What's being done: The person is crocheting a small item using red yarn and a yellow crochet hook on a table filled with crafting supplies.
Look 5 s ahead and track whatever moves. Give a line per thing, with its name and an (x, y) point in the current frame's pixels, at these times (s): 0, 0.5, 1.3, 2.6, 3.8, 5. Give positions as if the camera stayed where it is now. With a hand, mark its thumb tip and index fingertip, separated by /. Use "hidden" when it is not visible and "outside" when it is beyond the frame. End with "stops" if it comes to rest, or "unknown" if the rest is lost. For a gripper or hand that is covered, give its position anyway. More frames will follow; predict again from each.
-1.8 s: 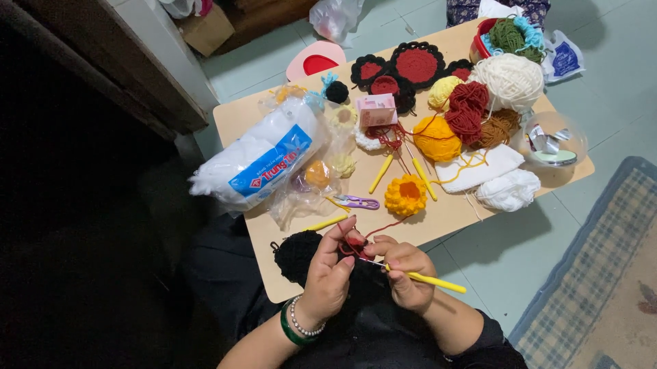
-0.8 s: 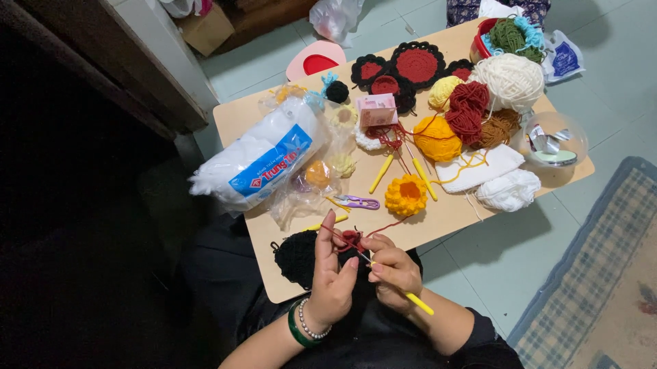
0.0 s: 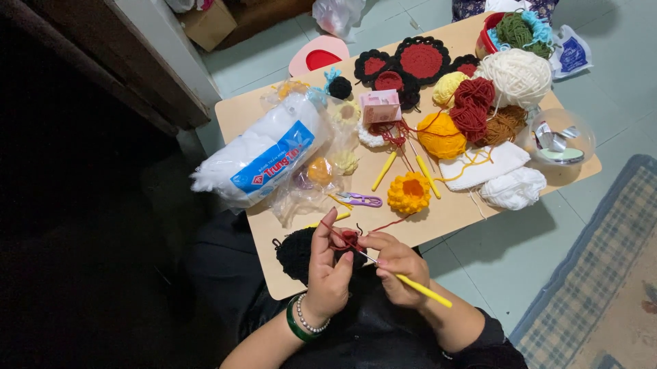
yellow crochet hook: (413, 284) (417, 279) (417, 259) (416, 238) (414, 238) (415, 264)
right hand: (381, 271)/(380, 268) (386, 264)/(385, 260) (393, 253)/(394, 250) (399, 240)/(399, 236) (394, 240)/(394, 236) (382, 263)/(378, 259)

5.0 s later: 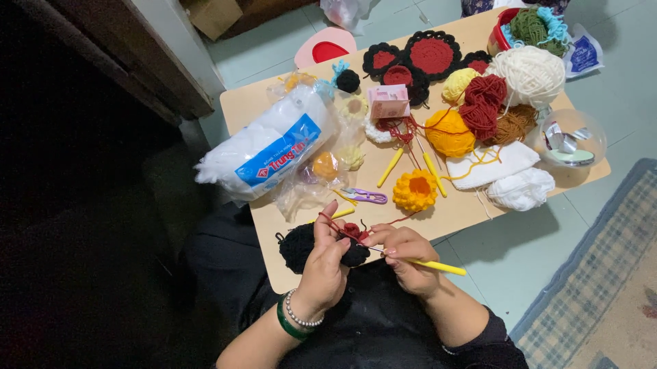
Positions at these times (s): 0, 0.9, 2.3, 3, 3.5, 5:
yellow crochet hook: (423, 262) (421, 270) (414, 288) (415, 281) (413, 282) (423, 272)
left hand: (346, 243)/(338, 204) (343, 241)/(336, 205) (343, 240)/(341, 204) (350, 247)/(334, 204) (351, 248)/(317, 205) (350, 249)/(313, 197)
right hand: (389, 261)/(385, 257) (381, 260)/(378, 257) (384, 272)/(379, 270) (384, 271)/(382, 267) (378, 269)/(376, 265) (384, 259)/(379, 259)

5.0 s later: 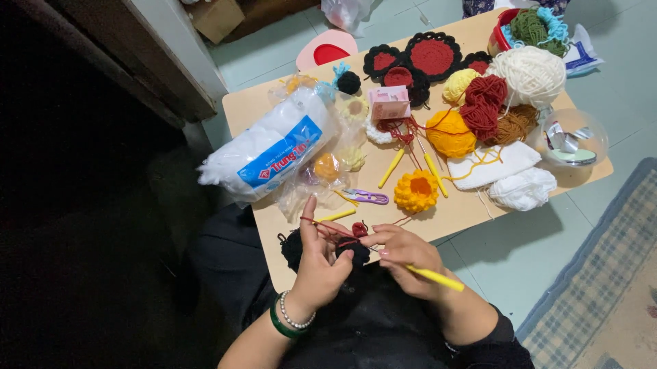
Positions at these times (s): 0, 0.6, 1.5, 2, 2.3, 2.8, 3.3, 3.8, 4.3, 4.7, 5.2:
yellow crochet hook: (424, 273) (418, 279) (404, 274) (418, 258) (417, 244) (413, 231) (409, 220) (406, 222) (408, 201) (391, 169) (372, 173)
small red and black crochet piece: (355, 243) (354, 244) (351, 236) (349, 238) (348, 238) (351, 241) (354, 251) (356, 256) (357, 234) (360, 217) (364, 216)
left hand: (351, 250)/(314, 198) (349, 251)/(321, 195) (357, 244)/(337, 214) (352, 245)/(315, 195) (349, 245)/(322, 188) (355, 251)/(330, 193) (354, 260)/(343, 198) (353, 262)/(348, 201) (357, 242)/(344, 190) (347, 231)/(336, 201) (293, 294)/(295, 250)
right hand: (385, 260)/(379, 260) (377, 265)/(373, 259) (377, 258)/(372, 254) (385, 251)/(381, 246) (385, 242)/(386, 237) (382, 230)/(387, 227) (381, 225)/(387, 231) (380, 224)/(385, 233) (379, 202)/(387, 212) (363, 185)/(389, 164) (390, 120)/(418, 88)

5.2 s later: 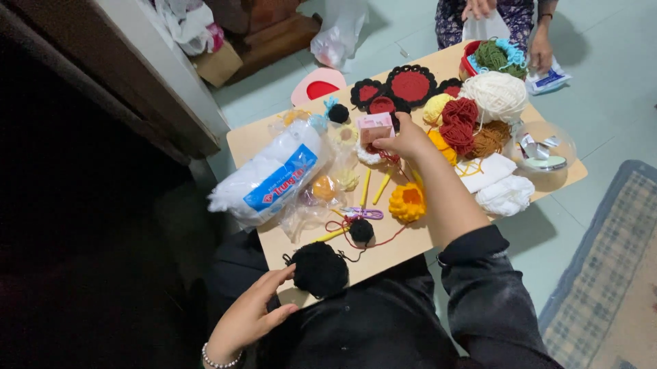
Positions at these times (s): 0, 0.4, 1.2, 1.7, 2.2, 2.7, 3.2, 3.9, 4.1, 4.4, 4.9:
small pink box: (376, 128) (374, 127) (437, 271) hidden hidden hidden hidden hidden hidden hidden hidden
left hand: (296, 307)/(296, 266) (289, 239)/(301, 214) (387, 273)/(389, 251) (223, 315)/(223, 297) (232, 316)/(234, 299) (250, 308)/(251, 291) (257, 304)/(258, 287) (275, 304)/(275, 287) (270, 309)/(271, 290) (276, 309)/(275, 289) (333, 277)/(330, 253)
right hand: (374, 143)/(396, 114) (376, 136)/(377, 125) (448, 281)/(415, 248) (417, 356)/(410, 327) (429, 352)/(419, 334) outside/(430, 349) (437, 351)/(433, 331) (410, 312)/(417, 302) (426, 330)/(428, 323) (426, 317)/(424, 317) (374, 214)/(384, 210)

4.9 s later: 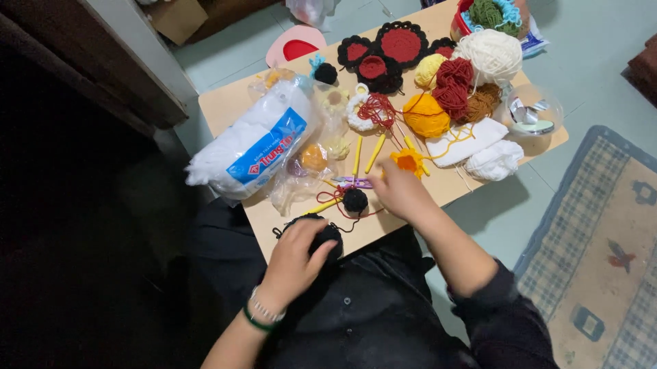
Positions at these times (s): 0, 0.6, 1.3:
yellow crochet hook: (357, 160) (380, 157) (399, 214)
left hand: (332, 244)/(327, 221) (367, 219)/(343, 177) (357, 239)/(334, 197)
right hand: (370, 179)/(378, 174) (367, 163)/(374, 144) (371, 215)/(365, 218)

